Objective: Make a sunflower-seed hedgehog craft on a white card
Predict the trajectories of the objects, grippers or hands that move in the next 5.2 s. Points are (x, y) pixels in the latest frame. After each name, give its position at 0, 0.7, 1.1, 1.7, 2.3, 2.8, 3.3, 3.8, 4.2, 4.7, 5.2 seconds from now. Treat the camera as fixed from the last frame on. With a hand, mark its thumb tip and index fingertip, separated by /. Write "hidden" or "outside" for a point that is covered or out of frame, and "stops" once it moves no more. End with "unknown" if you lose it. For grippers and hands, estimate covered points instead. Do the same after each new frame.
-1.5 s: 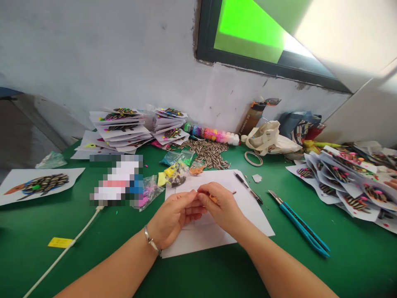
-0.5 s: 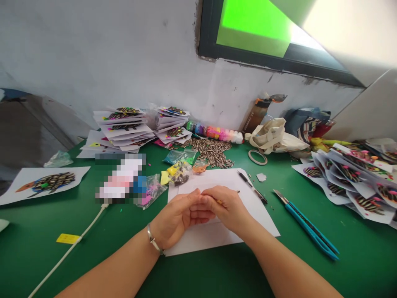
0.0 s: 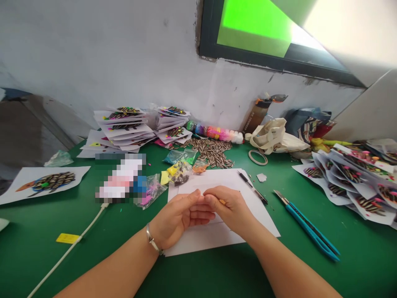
white card with orange clay hedgehog body: hidden hidden (214, 204) (214, 204) (214, 204) (214, 204) (214, 204) (214, 204) (214, 204) (222, 200) (223, 199)
left hand: (201, 189)/(214, 204) (203, 192)/(214, 203) (201, 191)/(213, 202) (198, 190)/(198, 187) (200, 207)/(199, 210) (199, 210)/(199, 207) (199, 210)/(200, 207) (199, 211)/(200, 207) (198, 210)/(200, 207) (197, 205)/(201, 197) (216, 230)/(221, 221)
right hand: (206, 196)/(201, 203) (206, 198)/(202, 198) (211, 199)/(207, 203) (214, 191)/(211, 198) (204, 197)/(205, 205) (210, 201)/(205, 205) (212, 202)/(203, 206) (212, 203)/(202, 206) (231, 194)/(218, 193) (238, 192)/(228, 190) (239, 191)/(233, 194)

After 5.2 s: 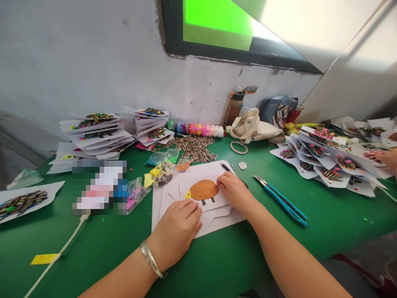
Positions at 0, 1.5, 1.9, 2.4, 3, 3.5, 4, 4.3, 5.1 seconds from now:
left hand: (200, 221)/(205, 213) (209, 226)/(206, 203) (208, 225)/(205, 204) (206, 225)/(206, 203) (205, 226)/(206, 206) (205, 225)/(206, 207) (205, 225)/(206, 207) (205, 225)/(205, 207) (201, 222)/(206, 210)
right hand: (221, 182)/(217, 186) (225, 184)/(219, 186) (224, 184)/(218, 186) (221, 186)/(218, 190) (213, 201)/(212, 208) (210, 204)/(213, 213) (211, 205)/(213, 215) (210, 206)/(213, 215) (206, 206)/(209, 215)

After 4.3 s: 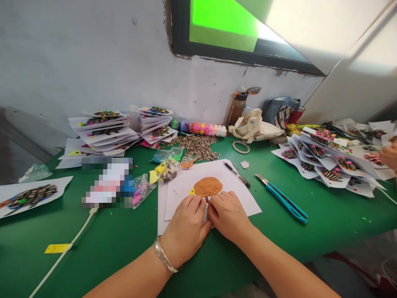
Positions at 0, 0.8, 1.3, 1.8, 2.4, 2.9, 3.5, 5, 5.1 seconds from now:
left hand: (209, 220)/(209, 203) (206, 217)/(210, 206) (206, 217)/(209, 205) (207, 219)/(209, 205) (211, 222)/(210, 200) (212, 222)/(211, 199) (212, 223)/(212, 200) (220, 216)/(217, 198) (219, 216)/(217, 198)
right hand: (214, 202)/(216, 211) (210, 202)/(213, 211) (209, 201)/(213, 209) (214, 200)/(215, 208) (222, 194)/(224, 202) (231, 198)/(232, 207) (224, 201)/(226, 209) stops

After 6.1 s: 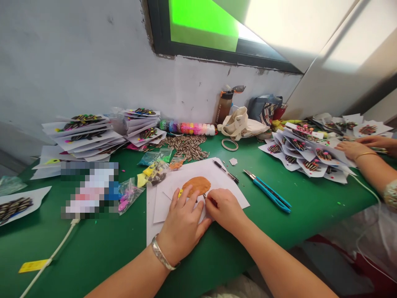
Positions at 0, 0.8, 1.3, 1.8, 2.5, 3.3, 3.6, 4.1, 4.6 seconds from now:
single sunflower seed: (207, 197) (208, 195) (209, 194) (207, 195) (208, 194) (207, 197) (207, 198) (210, 192) (214, 186)
left hand: (209, 216)/(207, 202) (209, 218)/(206, 202) (209, 220)/(205, 202) (209, 220)/(205, 201) (201, 213)/(197, 197) (202, 216)/(199, 200) (203, 217)/(199, 201) (200, 211)/(197, 195) (183, 197)/(185, 188)
right hand: (210, 199)/(211, 206) (208, 198)/(210, 206) (213, 196)/(214, 203) (210, 199)/(212, 206) (212, 197)/(214, 204) (212, 199)/(214, 206) (212, 200)/(214, 207) (213, 195)/(215, 202) (217, 190)/(216, 193)

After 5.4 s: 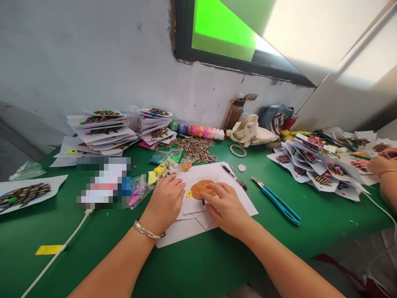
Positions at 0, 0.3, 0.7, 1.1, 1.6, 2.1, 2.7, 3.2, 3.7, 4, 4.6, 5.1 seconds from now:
small bag of green clay: (175, 156) (175, 156) (175, 156) (175, 156) (175, 156) (181, 152) (179, 140) (199, 179) (191, 175) stops
left hand: (183, 190)/(188, 185) (182, 191)/(188, 188) (180, 189)/(186, 186) (175, 183)/(179, 178) (166, 180)/(169, 174) (180, 159)/(176, 162) (174, 146)/(174, 150) (197, 173)/(199, 181) (194, 176)/(192, 182) stops
right hand: (210, 204)/(199, 198) (208, 200)/(199, 199) (196, 198)/(189, 197) (200, 193)/(193, 195) (213, 181)/(205, 179) (215, 178)/(207, 178) (217, 177)/(209, 175) (200, 179)/(197, 181) (195, 182)/(195, 186) (198, 180)/(203, 186) (201, 180)/(202, 184) (198, 181)/(198, 184)

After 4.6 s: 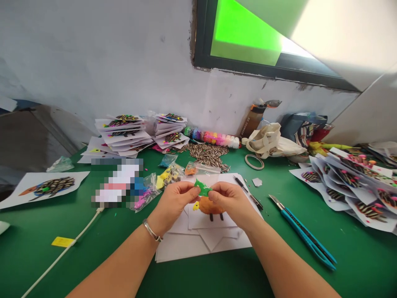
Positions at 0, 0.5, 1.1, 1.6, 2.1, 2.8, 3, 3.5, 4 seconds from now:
small bag of green clay: (203, 188) (201, 187) (203, 187) (203, 186) (200, 191) (184, 181) (185, 180) stops
small bag of pink clay: (143, 198) (143, 198) (143, 198) hidden hidden (183, 199) (194, 194) (194, 189) (195, 192)
left hand: (203, 188)/(202, 194) (203, 190)/(201, 195) (198, 187)/(195, 191) (157, 196)/(159, 193) (153, 185)/(159, 186) (179, 181)/(182, 174) (191, 189)/(193, 183) (197, 193)/(194, 197) (200, 194)/(198, 200)
right hand: (209, 193)/(210, 197) (206, 194)/(206, 196) (207, 192)/(210, 199) (208, 192)/(207, 195) (207, 197)/(203, 192) (182, 201)/(180, 203) (189, 194)/(190, 200) (196, 190)/(199, 198) (196, 193)/(199, 197)

